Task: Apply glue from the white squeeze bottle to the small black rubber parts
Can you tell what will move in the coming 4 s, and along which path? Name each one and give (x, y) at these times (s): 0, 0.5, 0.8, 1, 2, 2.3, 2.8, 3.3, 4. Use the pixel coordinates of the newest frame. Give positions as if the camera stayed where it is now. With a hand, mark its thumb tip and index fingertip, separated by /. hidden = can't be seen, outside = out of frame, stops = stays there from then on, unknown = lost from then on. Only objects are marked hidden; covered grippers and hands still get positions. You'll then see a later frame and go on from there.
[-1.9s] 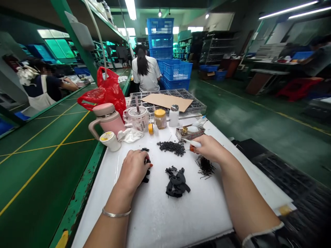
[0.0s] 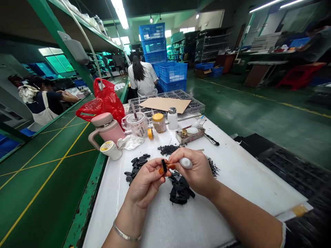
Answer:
white squeeze glue bottle: (186, 163) (180, 169) (179, 162) (181, 159) (188, 145) (187, 145) (186, 146) (187, 146) (194, 137)
left hand: (166, 170)/(166, 162) (166, 168)/(166, 166) (164, 168)/(165, 166) (165, 167)/(163, 164) (160, 165)/(161, 154) (160, 166)/(159, 150) stops
right hand: (172, 163)/(173, 166) (170, 166)/(167, 170) (165, 166)/(170, 167) (168, 158)/(173, 155) (183, 145)/(185, 146) (180, 146)/(182, 146) (181, 147)/(182, 147) (181, 147)/(183, 147) (193, 134)/(192, 137)

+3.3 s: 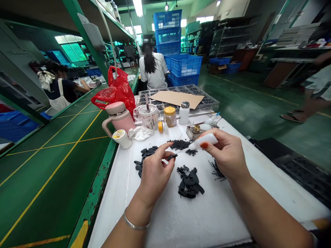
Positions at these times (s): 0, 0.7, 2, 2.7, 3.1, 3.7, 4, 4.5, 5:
white squeeze glue bottle: (205, 141) (214, 132) (215, 138) (214, 139) (202, 151) (197, 157) stops
small black rubber part: (171, 157) (172, 156) hidden hidden (185, 157) (180, 164) stops
left hand: (172, 159)/(173, 144) (173, 158)/(172, 143) (163, 145)/(160, 140) (177, 148)/(178, 149) (176, 152)/(174, 148) (173, 158)/(173, 156) (175, 159)/(174, 157) stops
right hand: (199, 141)/(199, 141) (213, 129)/(210, 132) (201, 136)/(201, 145) (198, 138)/(199, 146) (186, 154)/(190, 161) (182, 161)/(186, 168) (180, 164)/(186, 170) stops

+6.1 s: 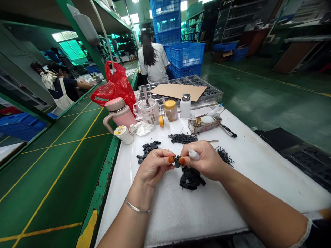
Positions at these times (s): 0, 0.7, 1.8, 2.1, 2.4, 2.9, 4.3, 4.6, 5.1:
white squeeze glue bottle: (193, 155) (194, 156) (194, 155) (195, 158) (196, 155) (202, 144) (201, 145) (202, 144) (196, 150)
small black rubber part: (177, 161) (178, 162) (178, 150) (178, 150) (179, 150) (181, 153) (183, 155) (176, 151) (174, 148)
left hand: (175, 159)/(173, 157) (173, 157)/(175, 158) (176, 152)/(176, 146) (178, 154)/(177, 147) (180, 156)/(176, 145) (185, 159)/(181, 148) (185, 160)/(182, 152) (180, 156)/(176, 147) (174, 153)/(167, 139)
right hand: (178, 163)/(185, 165) (178, 162)/(187, 165) (186, 153)/(187, 158) (187, 155)/(188, 160) (183, 154)/(186, 157) (185, 143)/(185, 145) (184, 144)/(186, 152) (184, 144)/(184, 148) (181, 149)/(180, 149)

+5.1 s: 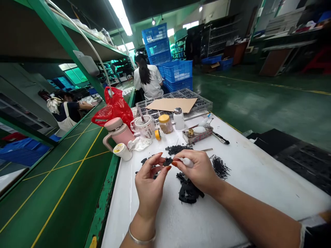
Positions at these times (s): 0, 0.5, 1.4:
right hand: (174, 162)/(172, 163) (172, 163)/(171, 163) (171, 167)/(177, 171)

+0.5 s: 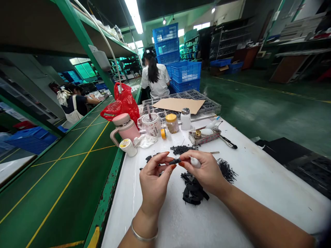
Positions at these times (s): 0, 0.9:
right hand: (180, 162)/(179, 162) (180, 165)/(184, 171)

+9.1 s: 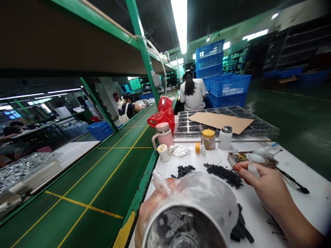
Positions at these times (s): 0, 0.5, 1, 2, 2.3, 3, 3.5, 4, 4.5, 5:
white squeeze glue bottle: (253, 171) (256, 170) (264, 168) (317, 205) (273, 200) (286, 205) (294, 199) (282, 202) (286, 188) (247, 177)
small black rubber part: hidden hidden hidden hidden (196, 164) (204, 173) (205, 173) (207, 176) (208, 177) (206, 174)
right hand: (236, 168)/(238, 169) (239, 165)/(239, 169) (246, 163)/(246, 168) (297, 202)/(294, 206) (272, 208)/(276, 210) (280, 204)/(275, 206) (284, 196)/(273, 195) (281, 209)/(276, 209) (270, 186)/(265, 185) (225, 172)/(223, 171)

